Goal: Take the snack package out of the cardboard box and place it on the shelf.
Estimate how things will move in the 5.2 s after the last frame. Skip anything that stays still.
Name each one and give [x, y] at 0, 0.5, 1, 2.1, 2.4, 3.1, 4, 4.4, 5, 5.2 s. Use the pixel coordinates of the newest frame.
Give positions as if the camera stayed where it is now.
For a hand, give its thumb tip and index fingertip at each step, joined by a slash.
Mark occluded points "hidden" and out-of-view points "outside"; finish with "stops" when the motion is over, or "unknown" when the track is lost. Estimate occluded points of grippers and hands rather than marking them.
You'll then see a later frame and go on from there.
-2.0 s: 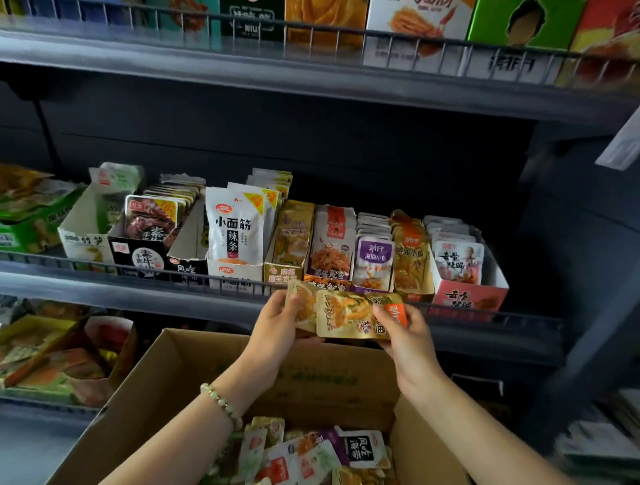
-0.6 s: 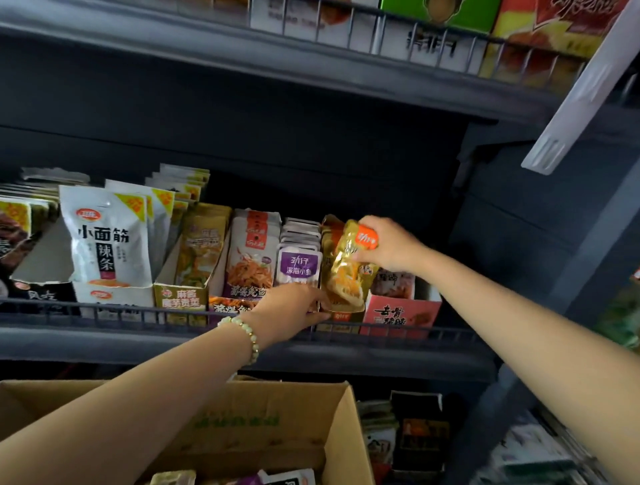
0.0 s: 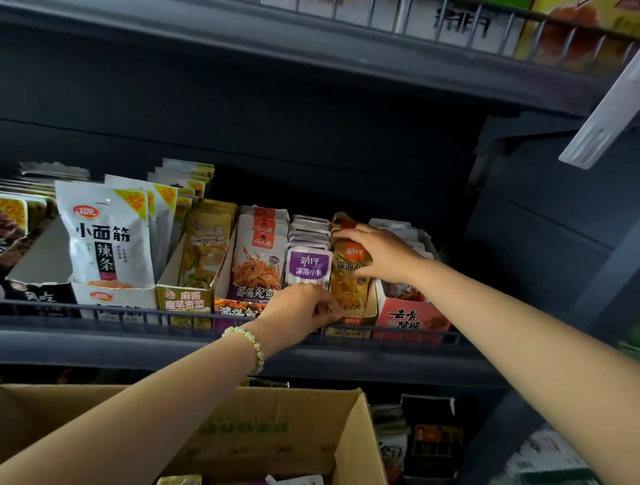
gold fish snack packet with orange logo: hidden outside outside outside [205, 418] [216, 422] [359, 276] [352, 282] [361, 274] [361, 274]
green and white bamboo shoot packet: hidden hidden outside outside outside outside [259, 313] [272, 305] [96, 244] outside
left hand: [341, 313]/[340, 306] [265, 398]/[272, 352] outside outside [154, 447]/[153, 409] [166, 440]/[198, 448] [264, 314]/[261, 303] [269, 318]/[272, 289] [76, 278]/[85, 258] outside
right hand: [349, 275]/[335, 232] [320, 361]/[307, 324] outside/[294, 461] [255, 473]/[262, 432] [181, 458]/[197, 432] [217, 452]/[216, 434] [363, 271]/[363, 252] [356, 275]/[347, 242] [116, 235]/[127, 213] outside/[15, 184]

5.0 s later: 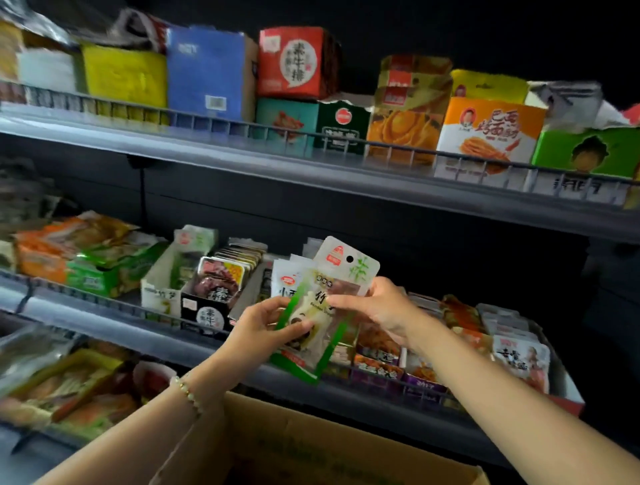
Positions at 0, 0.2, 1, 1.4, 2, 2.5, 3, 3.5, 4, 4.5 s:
green and white bamboo shoot packet: [322, 308] [264, 283] [188, 253] [184, 264] stops
left hand: [308, 327]/[305, 314] [211, 300]/[212, 293] [165, 284]/[164, 285] [166, 292]/[165, 285] [165, 470]/[178, 424] outside/[183, 451] outside/[181, 433] outside outside outside
right hand: [327, 303]/[328, 288] [263, 275]/[270, 265] [189, 243]/[200, 232] [195, 236]/[194, 228] [213, 430]/[224, 391] outside outside outside/[341, 484] outside outside

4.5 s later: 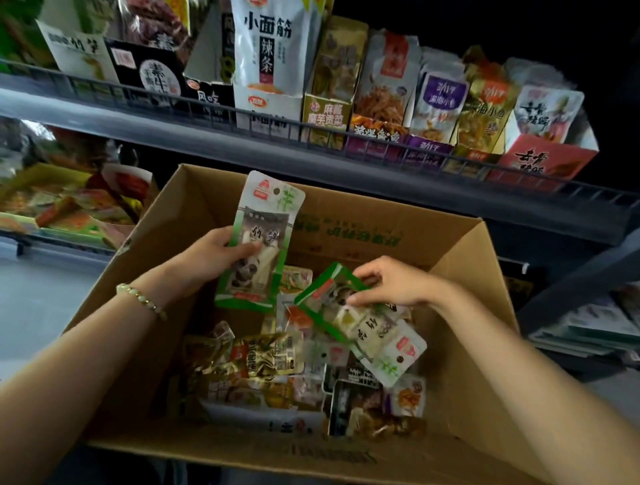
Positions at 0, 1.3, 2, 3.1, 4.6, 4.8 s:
green and white bamboo shoot packet: [259, 243] [295, 214] [309, 248] [328, 246] outside outside
green and white bamboo shoot packets: [360, 324] [335, 222] [342, 290] [329, 258] outside outside
left hand: [261, 243]/[264, 249] [321, 241]/[318, 208] [314, 288]/[324, 274] [337, 270]/[329, 233] outside outside
right hand: [345, 300]/[340, 296] [329, 224]/[330, 217] [342, 287]/[338, 273] [330, 228]/[343, 202] outside outside

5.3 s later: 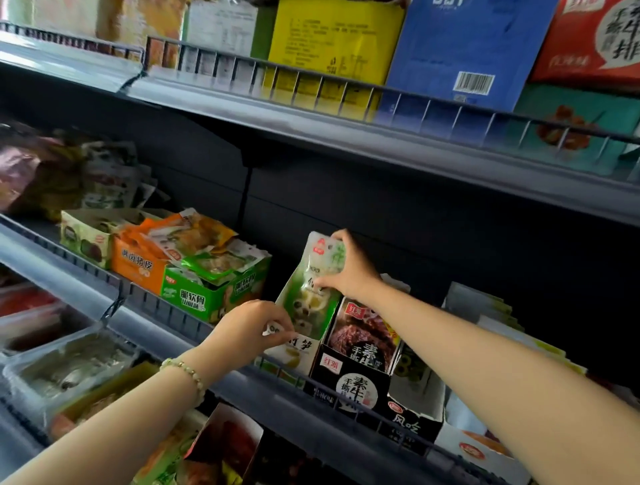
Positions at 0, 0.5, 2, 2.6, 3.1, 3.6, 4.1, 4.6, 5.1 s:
green and white bamboo shoot packets: [313, 287] [313, 295] hidden [327, 304] stops
left hand: [299, 331]/[294, 331] [317, 341]/[314, 323] outside outside outside outside outside outside outside
right hand: [313, 283]/[327, 243] [332, 287]/[342, 247] outside outside outside outside outside outside outside

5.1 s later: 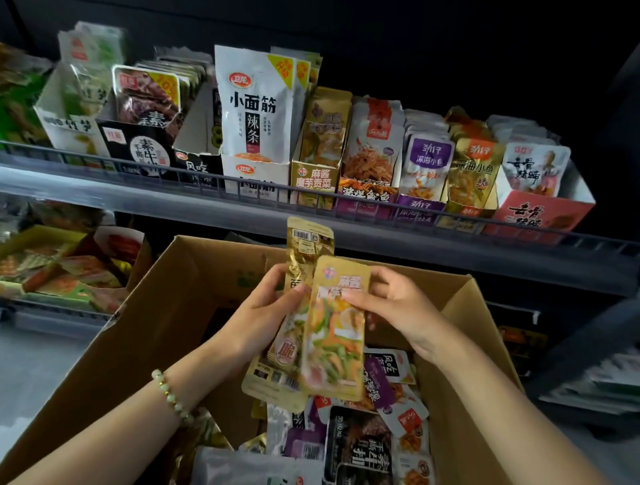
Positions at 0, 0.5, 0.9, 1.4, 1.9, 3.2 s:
yellow konjac snack packets: [335, 328] [339, 328] [351, 308] [351, 282] [347, 277] [324, 139]
gold foil fish snack packets: [292, 310] [295, 297] [284, 318] [279, 349] [279, 332] [247, 169]
left hand: [303, 283]/[312, 271] [305, 286]/[310, 276] [292, 278]/[318, 272] [319, 301]/[321, 293] [303, 267]/[320, 278] [258, 139]/[212, 64]
right hand: [342, 294]/[346, 275] [337, 283]/[331, 285] [370, 265]/[371, 259] [372, 262]/[379, 237] [374, 270]/[362, 257] [323, 142]/[319, 96]

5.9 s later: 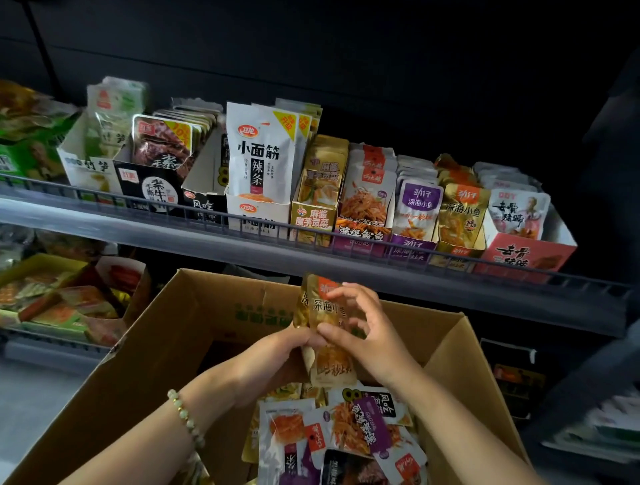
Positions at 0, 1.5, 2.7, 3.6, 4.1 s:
gold foil fish snack packets: [326, 330] [469, 258] [468, 213] [463, 222] [463, 222]
black snack packet: [352, 468] [352, 468] [352, 468] [352, 468] outside
left hand: [317, 360]/[333, 354] [449, 268]/[446, 266] [453, 248]/[453, 215] [266, 470]/[261, 460] [265, 451]/[266, 446]
right hand: [319, 327]/[321, 298] [489, 253]/[473, 226] [469, 214]/[471, 164] outside/[331, 401] [331, 484]/[324, 442]

